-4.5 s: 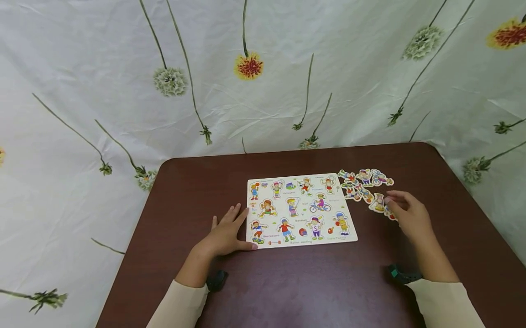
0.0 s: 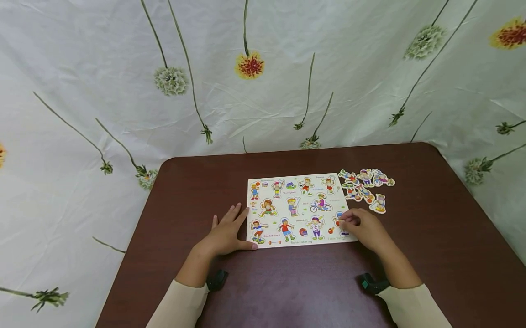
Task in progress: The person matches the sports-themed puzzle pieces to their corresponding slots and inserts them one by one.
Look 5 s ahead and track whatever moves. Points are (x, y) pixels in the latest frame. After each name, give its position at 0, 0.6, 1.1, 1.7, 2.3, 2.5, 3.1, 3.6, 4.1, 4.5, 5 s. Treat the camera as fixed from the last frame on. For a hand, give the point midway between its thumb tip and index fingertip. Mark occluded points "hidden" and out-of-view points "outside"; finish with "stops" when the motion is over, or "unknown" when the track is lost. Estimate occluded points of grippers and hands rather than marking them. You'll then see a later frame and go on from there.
blond golfer puzzle piece: (379, 204) (379, 204) (379, 204) (378, 204) (379, 208) (377, 208) (365, 204) (344, 206) (321, 205) (304, 205) (293, 206)
right hand: (330, 221) (346, 204) (369, 194) (369, 202) (369, 206) (368, 206) (356, 206) (333, 208) (310, 207) (292, 207) (282, 207)

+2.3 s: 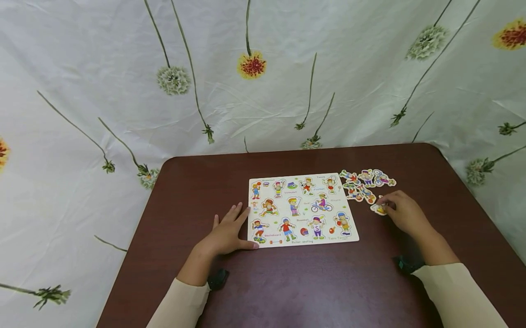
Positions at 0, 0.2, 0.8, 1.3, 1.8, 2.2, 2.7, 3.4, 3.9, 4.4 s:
blond golfer puzzle piece: (380, 208) (378, 209) (366, 204) (346, 206) (322, 205) (305, 205) (295, 206) stops
right hand: (370, 206) (369, 206) (357, 206) (334, 207) (311, 206) (293, 207) (283, 207) (281, 207) (283, 206) (289, 195)

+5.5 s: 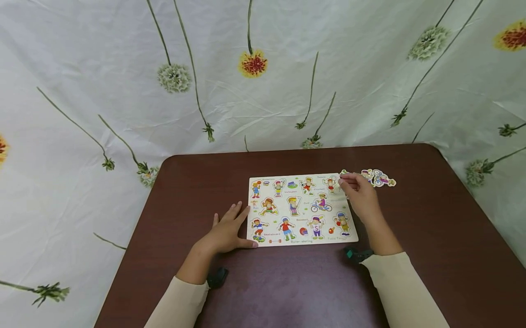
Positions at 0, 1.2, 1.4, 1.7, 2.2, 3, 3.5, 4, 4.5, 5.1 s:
basketball player puzzle piece: hidden (365, 192) (365, 192) (364, 192) (365, 190) (330, 184) (302, 182) (273, 184) (257, 186) (256, 188)
right hand: (329, 178) (353, 190) (353, 191) (353, 192) (356, 186) (317, 187) (290, 187) (262, 189) (247, 188) (245, 189)

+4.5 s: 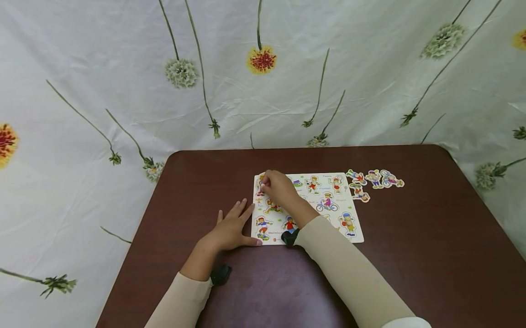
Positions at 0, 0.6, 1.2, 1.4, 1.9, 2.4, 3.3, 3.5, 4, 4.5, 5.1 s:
right hand: (252, 186) (250, 186) (251, 187) (251, 186) (254, 182) (269, 180) (322, 176) (334, 177) (350, 186) (350, 194) (349, 194)

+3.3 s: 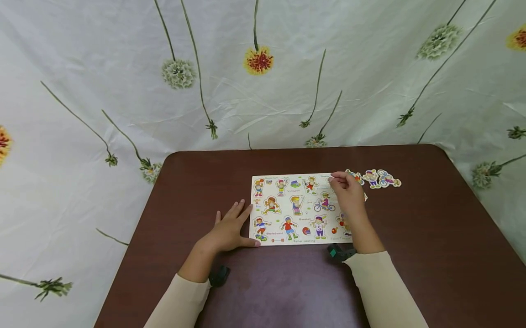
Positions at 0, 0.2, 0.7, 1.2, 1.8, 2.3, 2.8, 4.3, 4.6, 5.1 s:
skateboarder puzzle piece: (356, 192) (356, 192) (356, 192) (356, 192) (355, 191) (355, 190) (337, 193) (264, 225) stops
right hand: (320, 176) (332, 177) (347, 186) (347, 194) (347, 194) (349, 192) (329, 190) (256, 221) (251, 224) (251, 225)

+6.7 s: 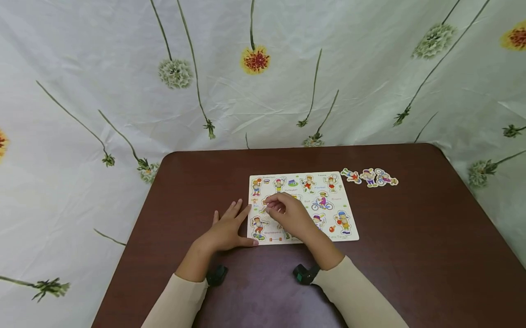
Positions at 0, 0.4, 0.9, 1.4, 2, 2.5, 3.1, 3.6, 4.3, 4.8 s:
baseball player puzzle piece with purple cap: (369, 178) (369, 178) (369, 178) (369, 178) (369, 178) (368, 178) (369, 179) (354, 190) (324, 208) (316, 218)
right hand: (256, 206) (279, 186) (305, 172) (345, 167) (360, 172) (357, 178) (359, 178) (346, 189) (317, 208) (307, 218)

